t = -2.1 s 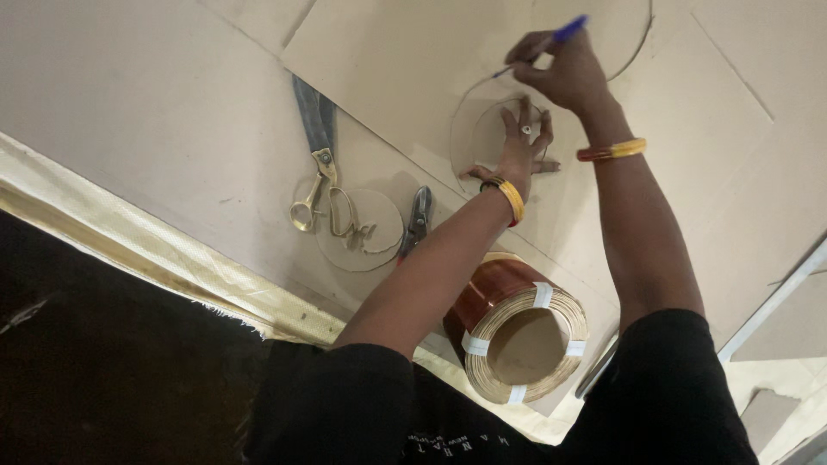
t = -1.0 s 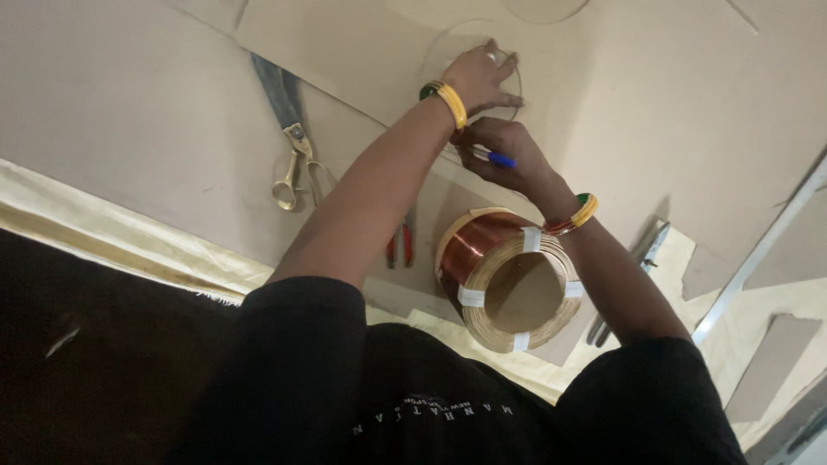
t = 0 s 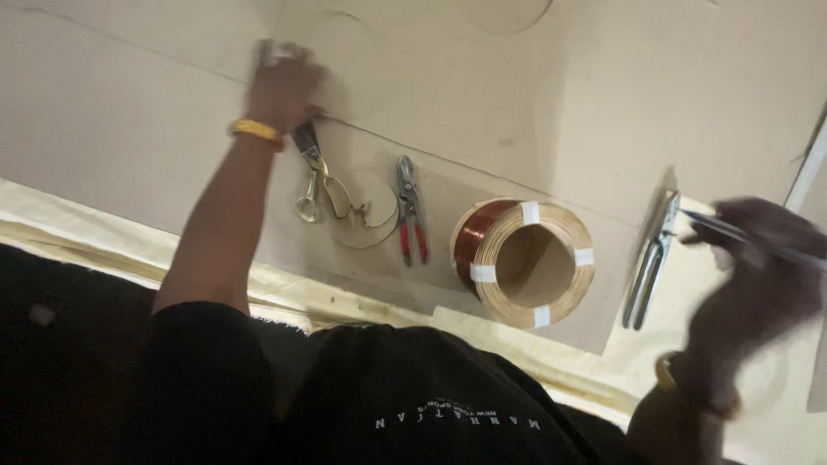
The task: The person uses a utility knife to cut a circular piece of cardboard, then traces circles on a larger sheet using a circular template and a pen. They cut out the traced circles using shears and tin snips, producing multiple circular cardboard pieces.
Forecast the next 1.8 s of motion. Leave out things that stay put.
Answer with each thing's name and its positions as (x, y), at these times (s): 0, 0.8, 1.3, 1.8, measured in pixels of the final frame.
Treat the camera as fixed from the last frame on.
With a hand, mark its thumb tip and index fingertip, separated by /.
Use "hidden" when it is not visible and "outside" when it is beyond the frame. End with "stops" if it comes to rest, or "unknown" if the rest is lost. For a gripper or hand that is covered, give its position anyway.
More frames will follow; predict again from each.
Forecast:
blue ballpoint pen: (752, 240) (627, 190) (565, 165) (427, 56)
large cardboard disc template: (317, 65) (209, 67) (340, 46) hidden
small cardboard disc template: (314, 67) (214, 58) (344, 42) hidden
left hand: (327, 110)/(325, 64) (268, 118)/(249, 95) (341, 111)/(348, 89) unknown
right hand: (716, 229)/(721, 227) (563, 251)/(574, 252) (506, 163)/(509, 156) (402, 45)/(396, 36)

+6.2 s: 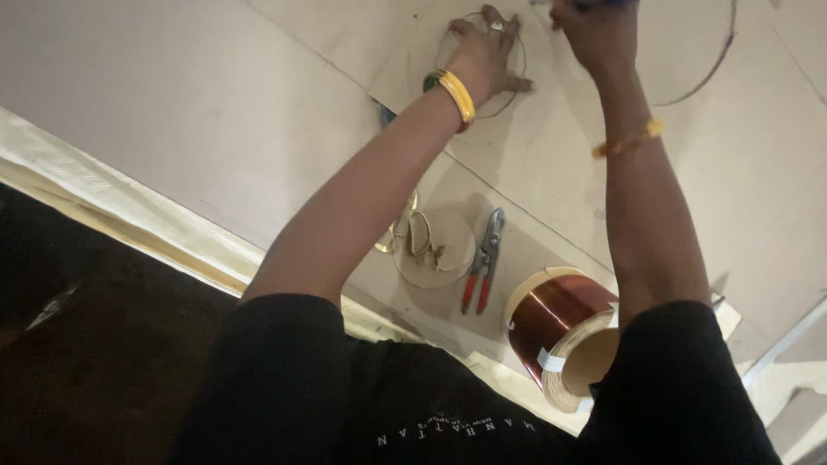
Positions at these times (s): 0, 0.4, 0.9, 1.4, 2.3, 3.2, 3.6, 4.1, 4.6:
blue ballpoint pen: hidden (517, 164) (470, 137) (616, 51) (422, 79) (605, 20) (753, 183) hidden hidden
large cardboard disc template: (478, 67) (478, 67) (478, 67) (478, 67) (478, 67) (478, 67) (447, 57) (190, 50) (179, 43)
small cardboard disc template: (482, 66) (482, 66) (482, 66) (482, 66) (482, 66) (482, 66) (465, 60) (188, 61) (176, 55)
left hand: (518, 90)/(522, 37) (525, 83)/(511, 5) (525, 83)/(510, 5) (552, 46)/outside (456, 115)/(521, 73) (437, 126)/(501, 69) (428, 77)/(457, 54) (250, 130)/(216, 97) (402, 189)/(369, 146)

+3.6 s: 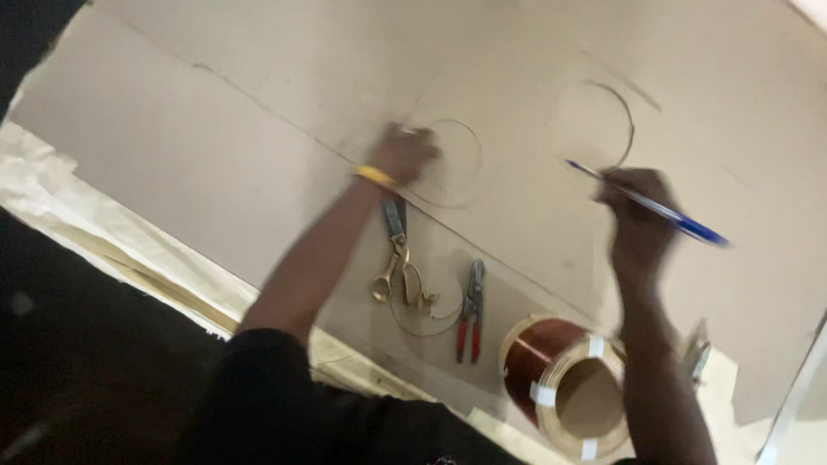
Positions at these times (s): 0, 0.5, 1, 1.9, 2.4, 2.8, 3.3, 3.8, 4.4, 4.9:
large cardboard disc template: (429, 155) (247, 156) (238, 154) stops
small cardboard disc template: (442, 155) (245, 162) (236, 160) stops
gold-handled shears: (399, 248) (399, 248) (396, 251) (532, 421) outside outside outside outside outside outside
cardboard sheet with round cutout: (536, 142) (536, 142) (536, 142) (536, 142) (536, 142) (531, 164) (517, 160) (586, 177) (563, 354) (556, 371)
left hand: (416, 170)/(436, 153) (282, 209)/(260, 185) (399, 250)/(373, 215) (410, 210)/(415, 220) (419, 179)/(406, 179) (447, 190)/(429, 209) (403, 179)/(356, 140) (465, 164)/(466, 122) (403, 346)/(388, 309) (533, 437)/(509, 397)

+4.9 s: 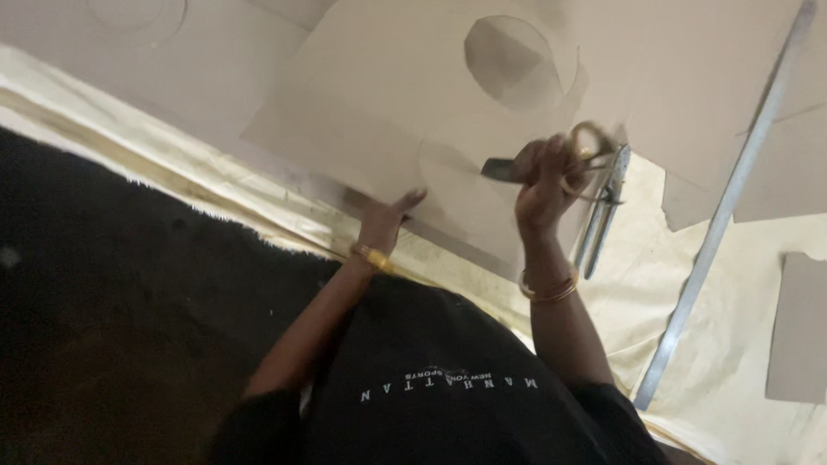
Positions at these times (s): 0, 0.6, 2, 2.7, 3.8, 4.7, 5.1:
gold-handled shears: (553, 168) (602, 142) (518, 160) (661, 156) (636, 194) (727, 169) (513, 161)
cardboard sheet with round cutout: (426, 116) (437, 120) (445, 119) (459, 115) (529, 164) (518, 155) (513, 145)
left hand: (420, 196)/(408, 183) (422, 193)/(412, 181) (503, 195)/(459, 128) (491, 196)/(461, 129) (460, 231)/(453, 230) (443, 207)/(436, 208) (427, 187)/(412, 180)
right hand: (557, 143)/(547, 173) (615, 115)/(607, 126) (518, 169)/(511, 151) (761, 124)/(743, 121) (673, 194)/(685, 164) (647, 141)/(651, 152) (515, 140)/(516, 130)

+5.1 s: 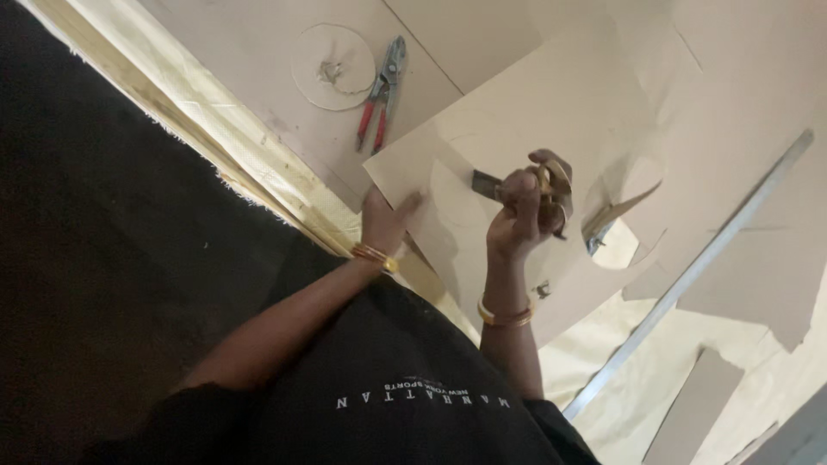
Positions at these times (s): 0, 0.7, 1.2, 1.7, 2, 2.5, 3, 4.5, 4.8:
gold-handled shears: (519, 194) (483, 226) (691, 302) (546, 401) (392, 240) (415, 6) stops
red-handled tin snips: (384, 93) (384, 93) (384, 93) (384, 93) (384, 93) (384, 93) (392, 124) (269, 66) (260, 48)
cardboard sheet with round cutout: (523, 174) (543, 149) (537, 175) (484, 148) outside outside outside outside outside
left hand: (422, 187)/(409, 174) (410, 149)/(390, 146) (410, 153)/(404, 141) (380, 128)/(401, 96) outside outside outside (138, 13)/(146, 5) (129, 12)/(137, 6)
right hand: (534, 177)/(538, 167) (481, 252)/(446, 264) (624, 289)/(629, 260) (520, 388)/(522, 369) (368, 237)/(353, 202) (395, 67)/(421, 57) (378, 146)/(404, 144) (269, 84)/(274, 105) (260, 74)/(263, 91)

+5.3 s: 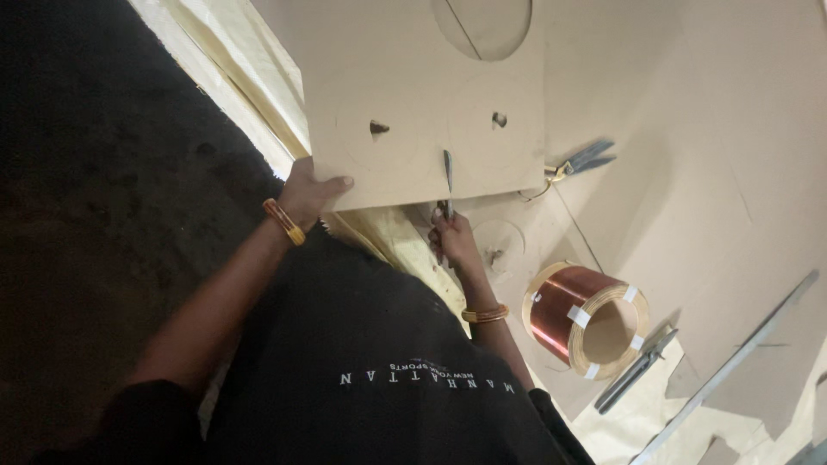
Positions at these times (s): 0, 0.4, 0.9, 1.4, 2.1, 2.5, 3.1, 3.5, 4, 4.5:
red-handled tin snips: (447, 204) (455, 187) (455, 182) (459, 183) (462, 157) (465, 134) (498, 118) (519, 93) (551, 92) (594, 102)
cardboard sheet with round cutout: (420, 78) (420, 82) (410, 86) (410, 96) (403, 102) (407, 93) (438, 104) (458, 91) (490, 90) (517, 105)
left hand: (349, 182)/(349, 168) (357, 199)/(354, 186) (362, 206)/(358, 193) (378, 227)/(374, 202) (385, 244)/(379, 214) (390, 244)/(383, 216) (417, 260)/(410, 251) (423, 265)/(418, 256) (428, 273)/(418, 258) (437, 280)/(425, 267)
right hand: (437, 206)/(435, 220) (444, 212)/(435, 220) (445, 202)/(431, 210) (451, 204)/(439, 212) (456, 205)/(451, 198) (448, 199)/(452, 175) (469, 190)/(467, 173) (471, 183)/(469, 168) (483, 173)/(477, 160) (497, 177)/(486, 168)

